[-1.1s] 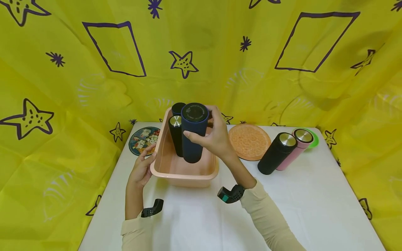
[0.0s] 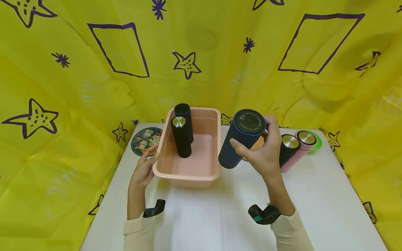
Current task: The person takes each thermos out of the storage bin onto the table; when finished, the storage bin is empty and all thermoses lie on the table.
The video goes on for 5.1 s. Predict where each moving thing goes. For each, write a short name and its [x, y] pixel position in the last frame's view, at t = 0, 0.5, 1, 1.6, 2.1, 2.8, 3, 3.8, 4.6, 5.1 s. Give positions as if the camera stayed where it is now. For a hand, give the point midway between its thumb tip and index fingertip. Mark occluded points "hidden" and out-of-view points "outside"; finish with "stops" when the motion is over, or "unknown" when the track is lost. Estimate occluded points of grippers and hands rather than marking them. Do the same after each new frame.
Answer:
navy thermos with printed lid: [240, 139] [256, 153] [269, 165] [290, 172] [299, 171] [299, 168] stops
right hand: [247, 131] [265, 146] [279, 158] [301, 164] [310, 163] [309, 160] stops

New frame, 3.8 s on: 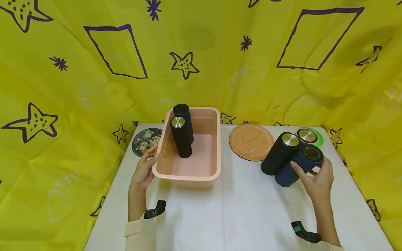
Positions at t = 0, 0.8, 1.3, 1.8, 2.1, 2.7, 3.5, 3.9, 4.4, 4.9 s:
right hand: [309, 159] [307, 158] [308, 159] [311, 158] [313, 155] [325, 142] [297, 117] [264, 109] [222, 111] [195, 119]

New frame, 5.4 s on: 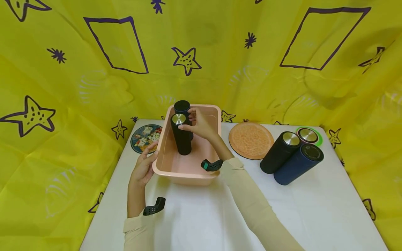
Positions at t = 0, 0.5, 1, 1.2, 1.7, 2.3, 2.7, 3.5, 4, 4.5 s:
right hand: [187, 119] [185, 123] [183, 123] [183, 123] [183, 124] [182, 126] [182, 127] [180, 127] [179, 127] [183, 116]

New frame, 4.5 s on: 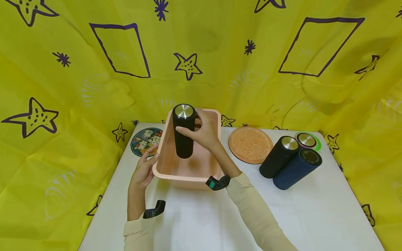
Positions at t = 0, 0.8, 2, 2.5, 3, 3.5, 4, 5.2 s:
black thermos with silver lid: [184, 131] [220, 123] [259, 155] [269, 165] [276, 170] stops
right hand: [184, 119] [222, 110] [267, 146] [279, 157] [284, 161] stops

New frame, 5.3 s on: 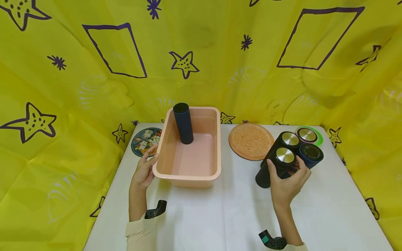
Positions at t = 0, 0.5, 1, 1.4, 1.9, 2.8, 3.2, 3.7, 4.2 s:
right hand: [287, 158] [289, 158] [288, 151] [271, 142] [249, 125] [214, 105] [200, 109] [191, 117] [188, 117]

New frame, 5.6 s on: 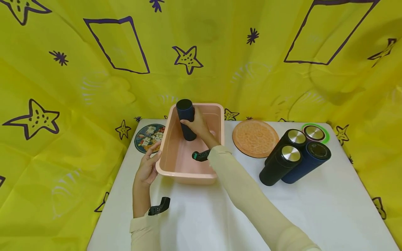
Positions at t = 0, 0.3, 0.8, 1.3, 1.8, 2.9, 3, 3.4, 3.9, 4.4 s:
navy thermos with plain black lid: [187, 120] [187, 121] [188, 120] [186, 119] [188, 114] [200, 95] [204, 95] [232, 103] [269, 130] [302, 152]
right hand: [189, 113] [190, 112] [190, 114] [189, 110] [189, 105] [204, 84] [208, 84] [237, 89] [273, 119] [306, 145]

